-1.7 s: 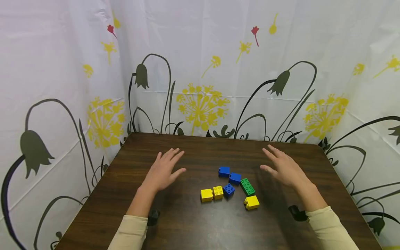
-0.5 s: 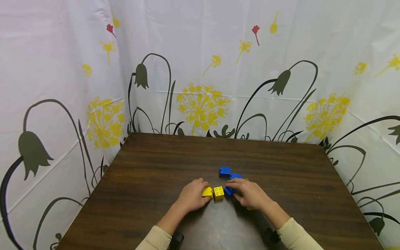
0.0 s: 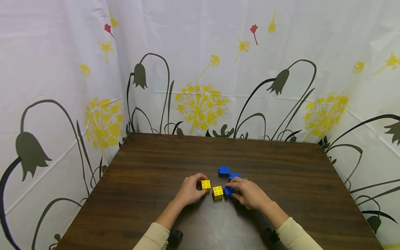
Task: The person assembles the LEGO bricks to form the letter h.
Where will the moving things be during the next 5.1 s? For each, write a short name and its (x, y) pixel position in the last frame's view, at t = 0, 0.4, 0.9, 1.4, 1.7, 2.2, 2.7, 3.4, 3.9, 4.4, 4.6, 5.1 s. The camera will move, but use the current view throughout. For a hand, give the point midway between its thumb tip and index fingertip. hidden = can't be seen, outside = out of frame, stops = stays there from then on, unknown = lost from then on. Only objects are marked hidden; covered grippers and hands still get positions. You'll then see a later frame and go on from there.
blue square brick: (229, 190) (229, 182) (213, 178) (207, 179) (207, 179) (207, 181) (207, 180) (207, 180) (207, 181) (208, 182) (208, 181) (210, 175)
left hand: (200, 184) (202, 184) (202, 181) (202, 182) (202, 182) (202, 183) (202, 183) (202, 183) (202, 183) (202, 184) (200, 183) (193, 188)
right hand: (220, 189) (219, 182) (205, 176) (199, 177) (199, 178) (198, 179) (198, 179) (198, 179) (198, 179) (211, 174) (221, 174) (225, 176)

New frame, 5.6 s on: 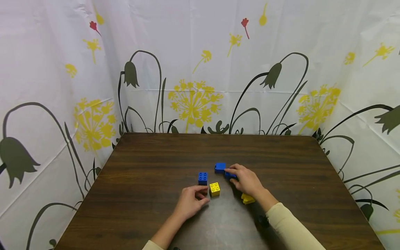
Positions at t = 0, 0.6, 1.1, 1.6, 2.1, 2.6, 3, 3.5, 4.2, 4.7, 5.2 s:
blue square brick: (231, 175) (231, 174) (235, 170) (225, 174) (218, 181) stops
left hand: (202, 192) (208, 187) (211, 186) (210, 185) (210, 185) (210, 186) (211, 186) (210, 186) (210, 185) (208, 185) (191, 177)
right hand: (219, 174) (220, 173) (224, 169) (216, 172) (209, 179) stops

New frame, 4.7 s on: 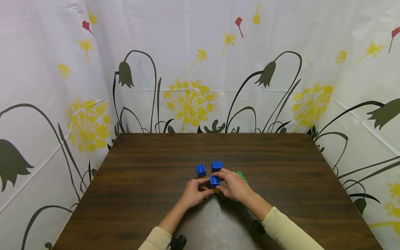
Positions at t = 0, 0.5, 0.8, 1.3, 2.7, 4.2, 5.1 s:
yellow square brick: (201, 177) (201, 177) (201, 177) (201, 185) stops
blue square brick: (201, 169) (201, 169) (201, 169) (200, 176) (201, 178) stops
green rectangular brick: (242, 177) (242, 177) (242, 177) (242, 177) (240, 178) (206, 174) (205, 175)
left hand: (205, 184) (187, 176) (192, 168) (197, 174) (197, 178) stops
right hand: (206, 180) (205, 179) (205, 177) (205, 177) (230, 176) (197, 174) (195, 174)

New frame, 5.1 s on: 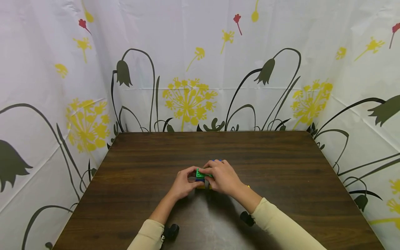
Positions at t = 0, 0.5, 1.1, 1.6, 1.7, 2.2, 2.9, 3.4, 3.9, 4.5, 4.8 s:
right hand: (194, 173) (194, 173) (194, 173) (201, 174) stops

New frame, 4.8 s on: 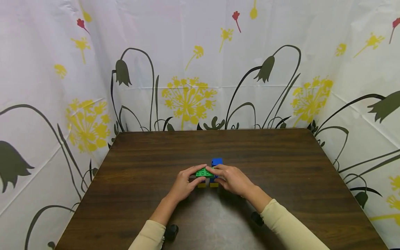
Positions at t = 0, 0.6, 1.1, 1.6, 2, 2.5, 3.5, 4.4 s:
yellow square brick: hidden (245, 195) (245, 190) (245, 188) (237, 174) (218, 159) (200, 167) (199, 168)
right hand: (203, 174) (210, 173) (231, 190) (233, 187) (226, 173) (209, 158) (192, 166) (192, 168)

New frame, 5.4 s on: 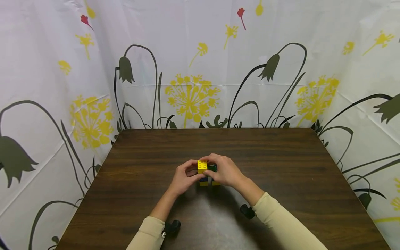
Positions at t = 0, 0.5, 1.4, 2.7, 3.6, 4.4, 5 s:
blue square brick: hidden hidden (218, 163) (215, 153) (202, 158) stops
right hand: (195, 166) (196, 163) (209, 163) (205, 151) (194, 157) (194, 161) (195, 161)

